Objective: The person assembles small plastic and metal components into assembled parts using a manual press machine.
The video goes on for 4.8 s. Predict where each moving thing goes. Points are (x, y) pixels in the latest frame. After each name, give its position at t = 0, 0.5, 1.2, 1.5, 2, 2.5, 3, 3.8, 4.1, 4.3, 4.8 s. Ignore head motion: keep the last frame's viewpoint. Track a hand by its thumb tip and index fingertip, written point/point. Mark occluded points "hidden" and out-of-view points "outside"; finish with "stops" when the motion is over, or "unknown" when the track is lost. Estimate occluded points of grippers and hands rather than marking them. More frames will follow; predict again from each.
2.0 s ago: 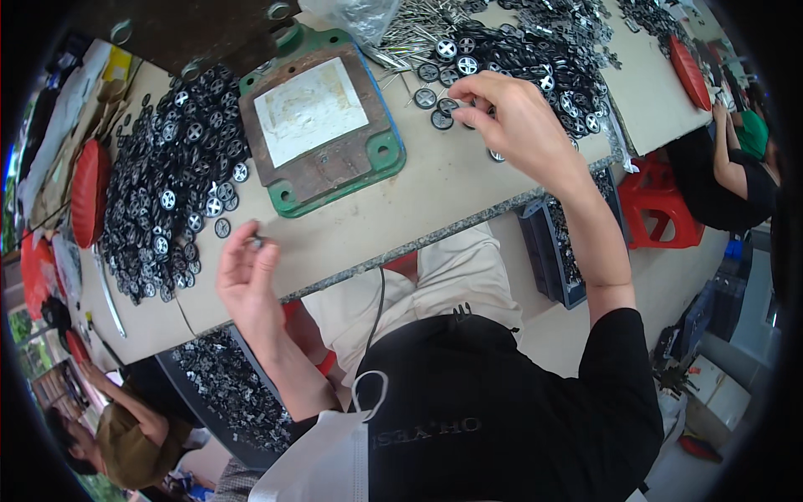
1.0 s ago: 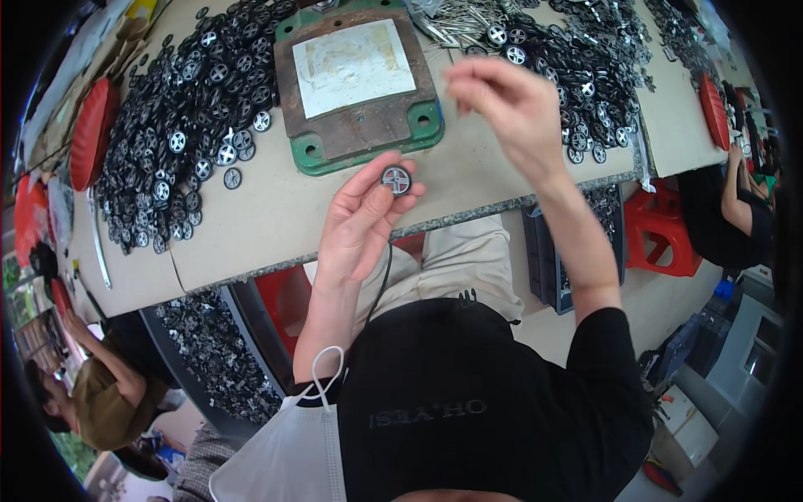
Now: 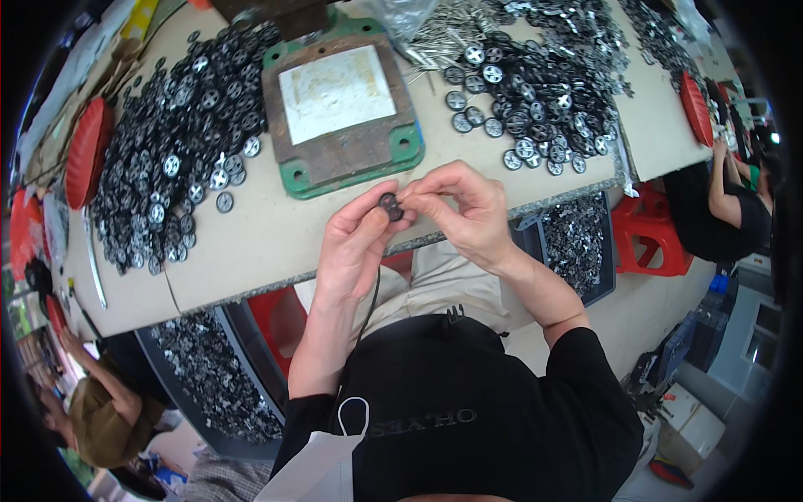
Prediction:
thin metal axle: (401, 201) (398, 193) (411, 178) (415, 174) (424, 163) (420, 176) (416, 190) (420, 187) (421, 186) (420, 187) (416, 190)
small gray and black toy chassis: hidden hidden hidden hidden hidden hidden (448, 138) (451, 145) (453, 137) (456, 139) (464, 171)
right hand: (413, 199)/(417, 193) (458, 117)/(462, 96) (502, 47)/(503, 38) (495, 1)/(514, 9) (558, 1)/outside (537, 53)/(533, 41) (471, 150)/(466, 133) (441, 148)/(441, 120) (442, 152)/(450, 129) (443, 159)/(453, 134) (470, 187)/(486, 165)

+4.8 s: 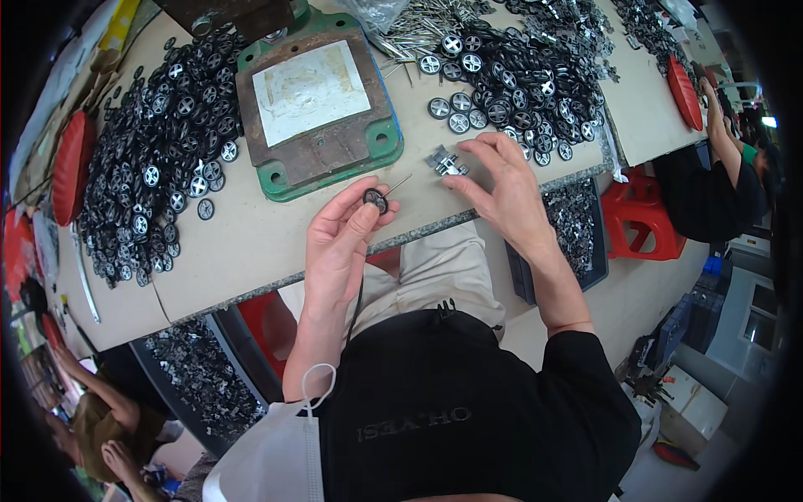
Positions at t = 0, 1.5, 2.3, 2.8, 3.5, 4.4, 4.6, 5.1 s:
black and silver toy wheel: (375, 201) (386, 212) (379, 210) (391, 206) (375, 203) (382, 205) stops
thin metal axle: (398, 186) (408, 201) (401, 200) (404, 193) (407, 185) (418, 182) stops
small gray and black toy chassis: (447, 163) (439, 175) (435, 179) (409, 193) (394, 193) (398, 192) stops
black and silver toy wheel: (438, 108) (438, 108) (438, 108) (438, 108) (435, 106) (425, 174) stops
left hand: (371, 209)/(373, 178) (393, 225)/(381, 190) (388, 220)/(384, 190) (396, 216)/(389, 180) (370, 208)/(384, 184) (381, 210)/(383, 182) (384, 211)/(383, 181) (390, 212)/(383, 180)
right hand: (454, 180)/(469, 156) (438, 188)/(432, 172) (434, 196)/(431, 181) (413, 204)/(397, 191) (444, 117)/(432, 90) (437, 183)/(414, 158) (436, 185)/(415, 166) (426, 173)/(418, 169)

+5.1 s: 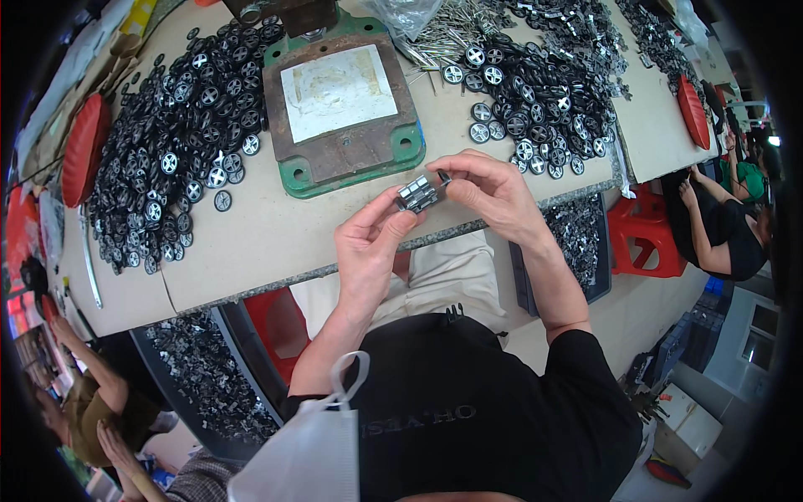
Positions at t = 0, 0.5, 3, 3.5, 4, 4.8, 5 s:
black and silver toy wheel: (401, 206) (408, 219) (301, 106) hidden hidden hidden hidden
small gray and black toy chassis: (419, 193) (420, 207) (296, 95) hidden hidden hidden hidden
black and silver toy wheel: (444, 178) (443, 196) (288, 85) hidden hidden hidden hidden
black and silver toy wheel: (222, 201) (222, 201) (222, 201) (222, 201) (222, 205) (363, 209) (367, 206)
left hand: (408, 215)/(402, 183) (407, 222)/(399, 180) (331, 84)/(329, 68) (166, 354)/(148, 353) (231, 199)/(217, 197) (352, 213)/(362, 182) (352, 210)/(364, 180)
right hand: (446, 179)/(437, 174) (435, 207)/(431, 190) unknown

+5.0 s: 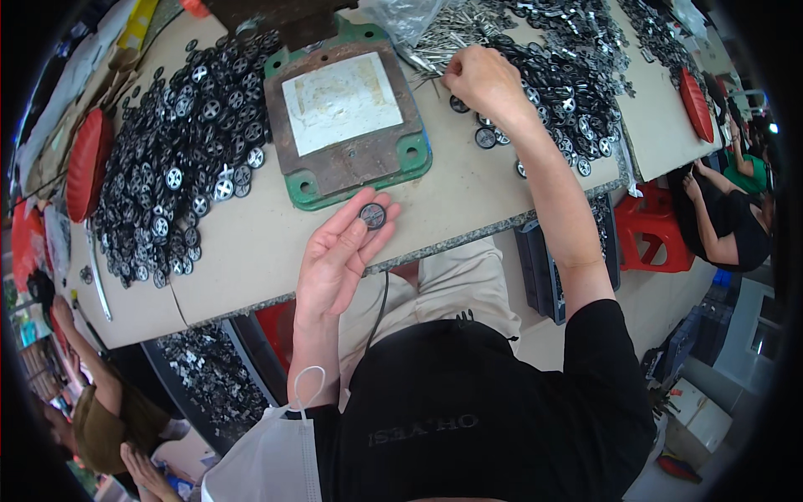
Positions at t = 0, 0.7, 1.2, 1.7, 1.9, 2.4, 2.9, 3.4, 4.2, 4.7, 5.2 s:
black and silver toy wheel: (373, 216) (407, 217) (401, 213) (410, 217) (424, 218) (420, 217) (413, 213) (397, 215) (401, 224) (400, 219) (404, 215)
thin metal axle: (438, 77) (417, 189) (415, 201) (413, 212) (415, 210) (421, 206) (427, 201) (422, 202) (421, 209) (415, 211) (420, 202)
small gray and black toy chassis: hidden hidden hidden hidden hidden (506, 24) (473, 145) (448, 171) (444, 179) (431, 192) (419, 200)
left hand: (358, 221)/(369, 190) (395, 219)/(407, 192) (394, 218)/(404, 191) (388, 224)/(399, 195) (390, 224)/(403, 195) (390, 229)/(401, 198) (398, 220)/(400, 191) (403, 226)/(394, 195) (408, 230)/(398, 201) (407, 228)/(393, 198) (409, 226)/(396, 191)
right hand: (448, 74)/(455, 72) (426, 198)/(414, 193) (419, 211)/(414, 204) (471, 117)/(463, 105) (525, 15)/(528, 14) (500, 21)/(508, 12) (482, 149)/(461, 142) (455, 183)/(437, 175) (442, 191)/(433, 181) (428, 208)/(422, 196) (417, 218)/(408, 205)

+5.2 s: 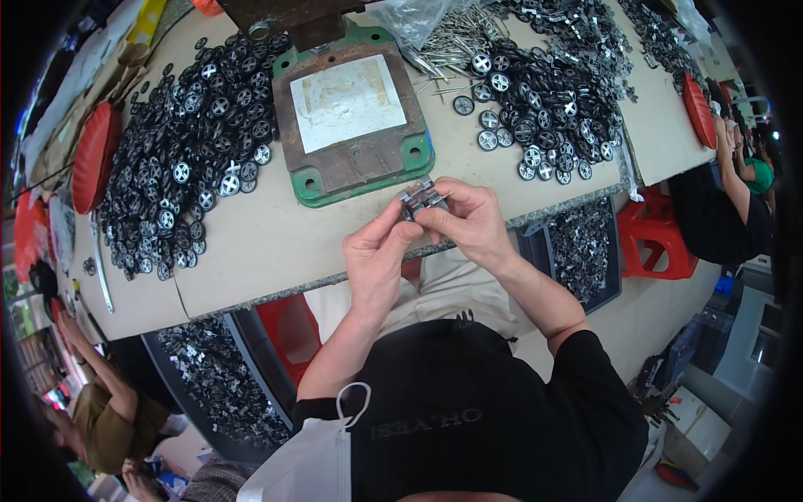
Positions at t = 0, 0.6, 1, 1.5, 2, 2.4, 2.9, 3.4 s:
black and silver toy wheel: (408, 212) (401, 216) (403, 214) (407, 214) (409, 216) (416, 223) (426, 231) (435, 239)
thin metal axle: (424, 202) (430, 192) (431, 190) (440, 191) (440, 193) (444, 196) hidden hidden
small gray and black toy chassis: (423, 200) (413, 198) (414, 196) (420, 199) (420, 199) (423, 201) (424, 202) (425, 221)
black and silver toy wheel: (487, 139) (486, 141) (475, 164) (452, 183) (450, 187) (451, 189) (448, 186) (434, 201)
left hand: (413, 225)/(401, 191) (387, 211)/(398, 184) (390, 209)/(401, 182) (397, 207)/(408, 183) (400, 209)/(411, 185) (412, 212)/(414, 186) (410, 215)/(413, 190) (424, 231)/(422, 197)
right hand: (420, 216)/(413, 204) (503, 146)/(485, 126) (486, 176)/(481, 158) (463, 191)/(441, 170) (459, 194)/(435, 172) (453, 191)/(442, 187) (451, 201)/(439, 185) (443, 212)/(437, 203)

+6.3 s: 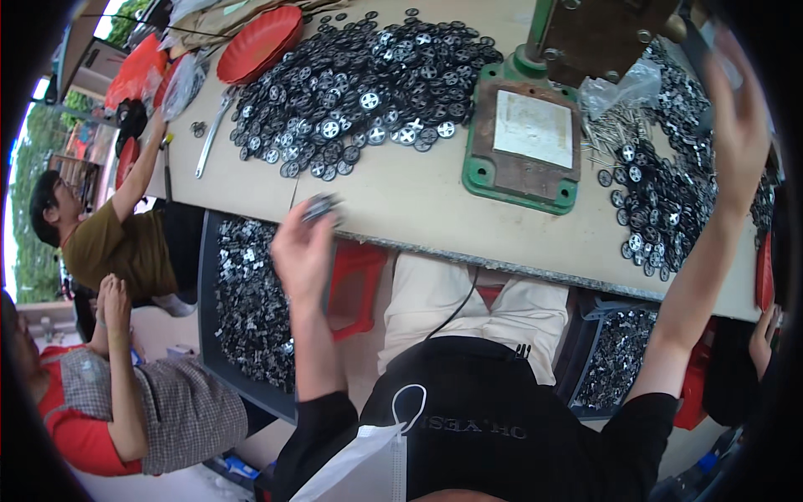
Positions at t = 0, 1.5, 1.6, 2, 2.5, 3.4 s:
thin metal axle: hidden hidden hidden hidden (587, 144) (537, 215)
left hand: (329, 214)/(319, 197) (515, 239)/(523, 213) (515, 238)/(523, 214) (511, 240)/(521, 214) (514, 231)/(525, 208) (514, 223)/(531, 205)
right hand: (721, 65)/(713, 41) (579, 208)/(578, 204) (593, 197)/(594, 192) (603, 172)/(604, 165) (595, 157)/(597, 154) (549, 215)/(542, 207)

